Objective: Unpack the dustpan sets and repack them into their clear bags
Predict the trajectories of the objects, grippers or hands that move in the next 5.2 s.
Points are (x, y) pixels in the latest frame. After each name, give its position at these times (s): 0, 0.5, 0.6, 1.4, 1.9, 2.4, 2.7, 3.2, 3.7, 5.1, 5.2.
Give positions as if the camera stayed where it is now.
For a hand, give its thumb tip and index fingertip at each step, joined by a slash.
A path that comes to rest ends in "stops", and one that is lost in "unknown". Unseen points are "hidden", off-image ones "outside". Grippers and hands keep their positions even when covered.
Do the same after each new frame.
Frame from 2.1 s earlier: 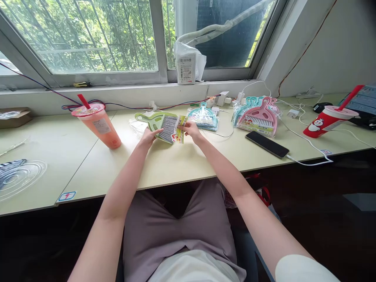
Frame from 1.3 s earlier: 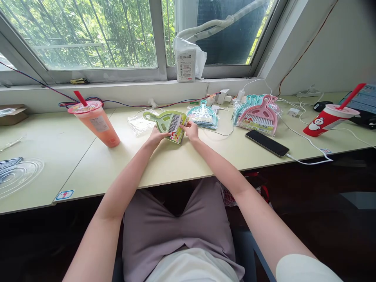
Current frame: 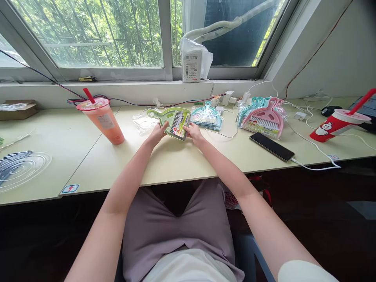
green dustpan and brush set: (173, 121) (182, 120) (181, 120) (182, 121) (182, 126) (180, 124) (181, 122) (177, 119) (176, 118) (178, 114) (179, 113)
colorful printed label card: (182, 125) (189, 123) (188, 123) (189, 123) (189, 125) (187, 125) (187, 123) (182, 123) (182, 123) (183, 120) (183, 120)
clear plastic bag: (145, 121) (145, 121) (147, 120) (149, 125) (148, 130) (147, 120) (150, 113) (158, 111) (166, 109) (176, 107) (176, 107)
left hand: (171, 122)/(170, 120) (163, 132)/(162, 126) (161, 130)/(160, 126) (163, 128)/(157, 122) (158, 130)/(159, 131) (150, 125)/(154, 121) (152, 123)/(156, 118) (166, 124)/(170, 120) (171, 126)/(175, 120) (168, 116)/(172, 117) (172, 119)/(174, 119)
right hand: (183, 127)/(185, 123) (190, 124)/(192, 121) (190, 125)/(192, 121) (191, 124)/(192, 121) (190, 127)/(191, 124) (188, 126)/(189, 122) (188, 125)/(190, 120) (183, 123)/(187, 120) (178, 121)/(184, 120) (184, 120)/(189, 117) (183, 120)/(189, 118)

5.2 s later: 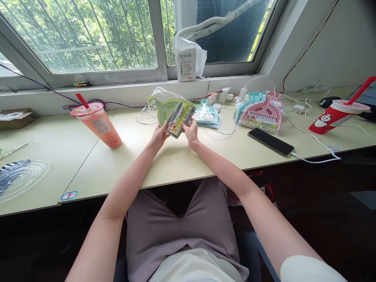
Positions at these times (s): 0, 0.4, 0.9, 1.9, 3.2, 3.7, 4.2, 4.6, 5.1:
clear plastic bag: (169, 107) (171, 107) (172, 106) (177, 109) (174, 110) (174, 111) (174, 111) (172, 111) (176, 111)
left hand: (168, 120)/(170, 120) (175, 124)/(176, 123) (179, 127)/(181, 124) (179, 131)/(176, 124) (177, 131)/(176, 124) (176, 131)/(175, 125) (175, 130)/(174, 125) (174, 129)/(173, 123) (177, 126)/(183, 126)
right hand: (179, 120)/(185, 117) (180, 119)/(186, 117) (181, 117)/(186, 117) (191, 114)/(187, 118) (185, 115)/(187, 118) (182, 116)/(186, 116) (183, 115)/(186, 118) (182, 120)/(184, 117) (184, 119)/(187, 116)

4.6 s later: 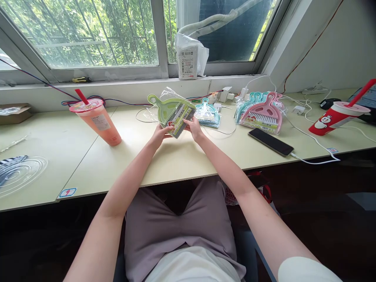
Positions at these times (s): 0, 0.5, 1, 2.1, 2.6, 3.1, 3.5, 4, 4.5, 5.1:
green dustpan and brush set: (173, 114) (177, 112) (176, 113) (175, 113) (164, 112) (167, 115) (170, 118) (173, 118) (180, 113) (174, 113)
colorful printed label card: (178, 121) (181, 118) (180, 120) (179, 120) (168, 116) (171, 120) (173, 123) (175, 123) (181, 118) (176, 118)
clear plastic bag: (173, 109) (177, 109) (176, 110) (175, 110) (163, 111) (167, 118) (172, 117) (173, 117) (179, 112) (174, 112)
left hand: (175, 127)/(173, 122) (177, 124)/(183, 124) (177, 127)/(178, 125) (177, 129)/(176, 126) (161, 124)/(161, 122) unknown
right hand: (183, 119)/(185, 116) (184, 117)/(187, 115) (184, 118)/(187, 116) (184, 118)/(187, 117) (192, 114)/(189, 111) (185, 115)/(188, 118) (191, 111)/(192, 113) (186, 115)/(187, 111) (194, 112)/(192, 113) (190, 112)/(190, 108)

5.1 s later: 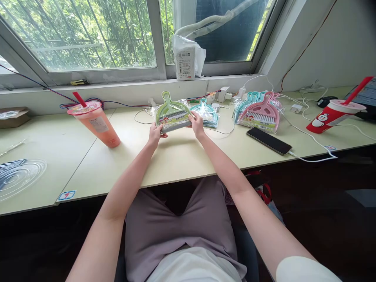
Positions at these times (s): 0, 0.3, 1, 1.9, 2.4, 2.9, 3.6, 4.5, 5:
green dustpan and brush set: (172, 114) (170, 111) (172, 114) (173, 115) (172, 114) (171, 114) (164, 121) (166, 121) (169, 121)
colorful printed label card: (174, 119) (173, 118) (173, 122) (174, 123) (174, 122) (172, 123) (168, 129) (169, 129) (171, 127)
clear plastic bag: (172, 113) (170, 111) (171, 113) (171, 113) (171, 113) (170, 113) (164, 120) (166, 120) (169, 119)
left hand: (163, 125)/(162, 123) (160, 124)/(158, 123) (168, 125)/(160, 124) (168, 126)/(160, 125) (168, 126)/(160, 124) (165, 125)/(148, 117) (170, 125)/(151, 107) (167, 127)/(151, 106) (166, 130)/(147, 116)
right hand: (188, 112)/(188, 109) (184, 113)/(184, 111) (181, 121)/(184, 119) (178, 123)/(187, 116) (184, 120)/(185, 116) (184, 120)/(185, 115) (175, 126)/(176, 120) (178, 125)/(178, 120) (183, 125)/(184, 119)

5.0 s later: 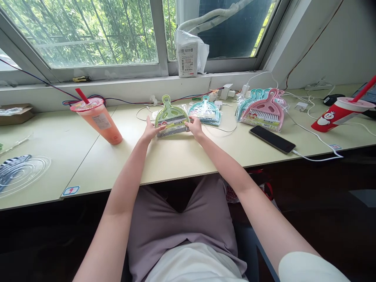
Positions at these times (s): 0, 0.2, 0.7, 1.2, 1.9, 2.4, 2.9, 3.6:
green dustpan and brush set: (172, 118) (171, 118) (172, 112) (173, 111) (175, 114) (175, 118) (173, 120) (172, 121)
left hand: (168, 127)/(149, 113) (170, 129)/(150, 112) (167, 117)/(153, 106) (167, 115)/(158, 104) (165, 123)/(151, 109) (165, 127)/(158, 117) (160, 127)/(156, 117) (163, 121)/(155, 116)

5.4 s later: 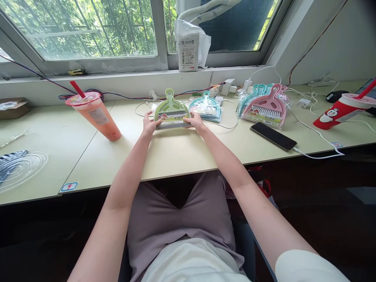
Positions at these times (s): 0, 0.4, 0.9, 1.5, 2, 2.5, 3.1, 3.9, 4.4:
green dustpan and brush set: (172, 112) (158, 114) (149, 117) stops
colorful printed label card: (173, 118) (159, 119) (151, 121) stops
clear plastic bag: (171, 111) (157, 113) (149, 116) stops
left hand: (163, 121)/(153, 112) (149, 122)/(139, 114) (139, 123)/(129, 117) (138, 115)/(132, 109) (146, 123)/(149, 123) (146, 126)/(148, 125) (142, 124)/(141, 116) (135, 126)/(137, 119) (134, 124)/(134, 119)

